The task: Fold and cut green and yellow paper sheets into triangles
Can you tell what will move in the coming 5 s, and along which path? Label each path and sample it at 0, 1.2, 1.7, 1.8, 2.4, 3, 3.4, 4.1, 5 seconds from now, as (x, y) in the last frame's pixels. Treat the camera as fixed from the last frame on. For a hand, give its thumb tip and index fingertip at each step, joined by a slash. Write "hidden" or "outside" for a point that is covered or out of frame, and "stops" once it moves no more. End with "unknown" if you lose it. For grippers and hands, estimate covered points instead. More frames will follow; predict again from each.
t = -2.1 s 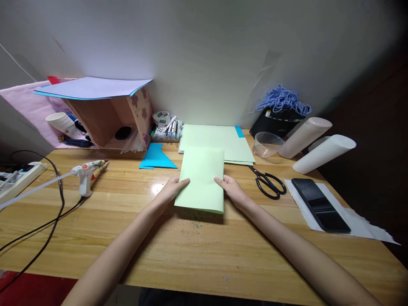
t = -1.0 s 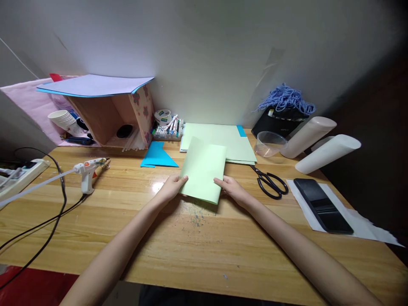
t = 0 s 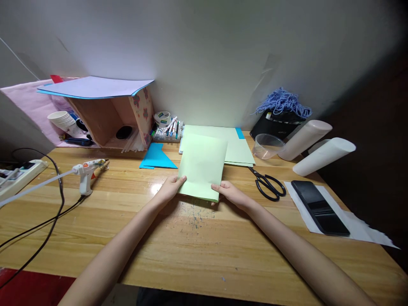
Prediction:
light green paper sheet with center crease: (203, 167) (203, 170) (204, 169) (202, 167) (214, 159) (210, 161) (205, 162) (210, 163) (199, 157)
left hand: (188, 177)/(190, 183) (188, 178)/(188, 185) (188, 178)/(188, 184) (187, 177)/(187, 182) (210, 192)/(208, 193) (196, 190)/(190, 195) (204, 190)/(201, 197) (202, 189)/(203, 194) (192, 183)/(192, 190)
right hand: (212, 186)/(210, 195) (213, 203)/(207, 197) (212, 206)/(209, 206) (211, 202)/(207, 203) (207, 191)/(204, 198) (218, 176)/(216, 189) (217, 176)/(217, 190) (209, 191)/(206, 191) (212, 186)/(209, 184)

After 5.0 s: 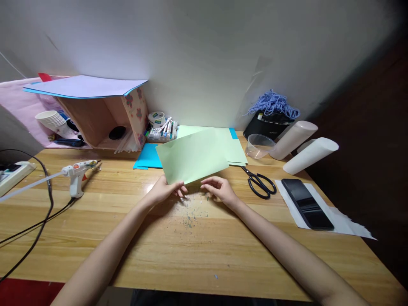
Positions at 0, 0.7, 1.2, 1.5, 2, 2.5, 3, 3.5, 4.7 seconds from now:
light green paper sheet with center crease: (193, 157) (195, 159) (187, 158) (192, 166) (190, 165) (198, 163) (196, 161) (194, 163) (191, 160)
left hand: (185, 183)/(185, 190) (186, 184)/(185, 193) (178, 179)/(176, 188) (178, 183)/(173, 193) (192, 187)/(192, 193) unknown
right hand: (205, 185)/(203, 183) (210, 178)/(209, 182) (223, 168)/(223, 170) (213, 174)/(212, 170) (210, 179)/(209, 175) (208, 178)/(209, 182) (210, 177)/(213, 179) (230, 168)/(212, 169) (219, 171)/(217, 176)

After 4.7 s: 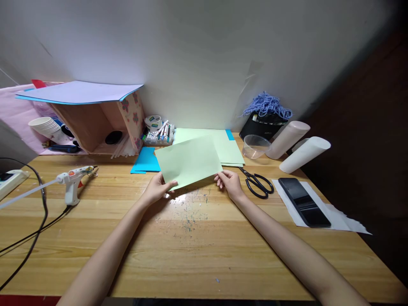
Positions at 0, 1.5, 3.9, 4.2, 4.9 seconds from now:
light green paper sheet with center crease: (189, 162) (194, 161) (195, 175) (191, 192) (182, 189)
left hand: (177, 182)/(174, 176) (181, 185)/(180, 189) (178, 173)/(191, 178) (178, 189)/(178, 195) (173, 187)/(172, 193)
right hand: (217, 173)/(215, 178) (216, 175)/(215, 175) (227, 184)/(218, 180) (212, 204)/(207, 201) (197, 218)/(193, 212)

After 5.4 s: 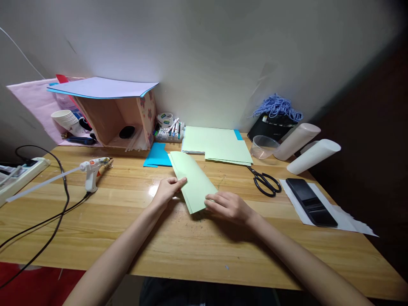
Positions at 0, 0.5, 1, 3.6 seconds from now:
left hand: (187, 179)/(180, 188) (188, 180)/(184, 187) (183, 177)/(183, 179) unknown
right hand: (211, 209)/(207, 206) (226, 190)/(218, 184) (228, 187)/(229, 188) unknown

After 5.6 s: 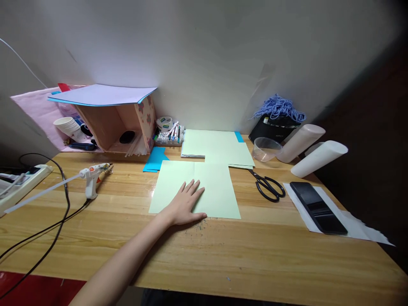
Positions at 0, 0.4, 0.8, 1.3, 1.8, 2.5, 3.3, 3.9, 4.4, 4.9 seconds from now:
light green paper sheet with center crease: (194, 187) (194, 187) (194, 187) (194, 188) (207, 203) (205, 202) (206, 205) (205, 204) (207, 201) (208, 202)

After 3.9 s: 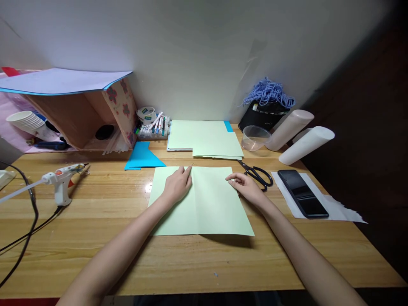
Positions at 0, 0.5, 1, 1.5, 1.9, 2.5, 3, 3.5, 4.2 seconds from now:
light green paper sheet with center crease: (195, 198) (197, 195) (198, 196) (199, 196) (197, 196) (193, 184) stops
left hand: (190, 175)/(191, 167) (197, 181)/(195, 166) (195, 180)/(195, 166) (195, 179)/(195, 166) (180, 176)/(173, 168) (173, 161)/(173, 161) (192, 181)/(193, 166) stops
right hand: (230, 181)/(228, 180) (231, 173)/(230, 174) (232, 177)/(231, 178) (235, 180)/(232, 179) (233, 184)/(231, 182) (231, 179)/(226, 173) (231, 178)/(227, 177) (232, 186)/(228, 181) (231, 194)/(223, 190)

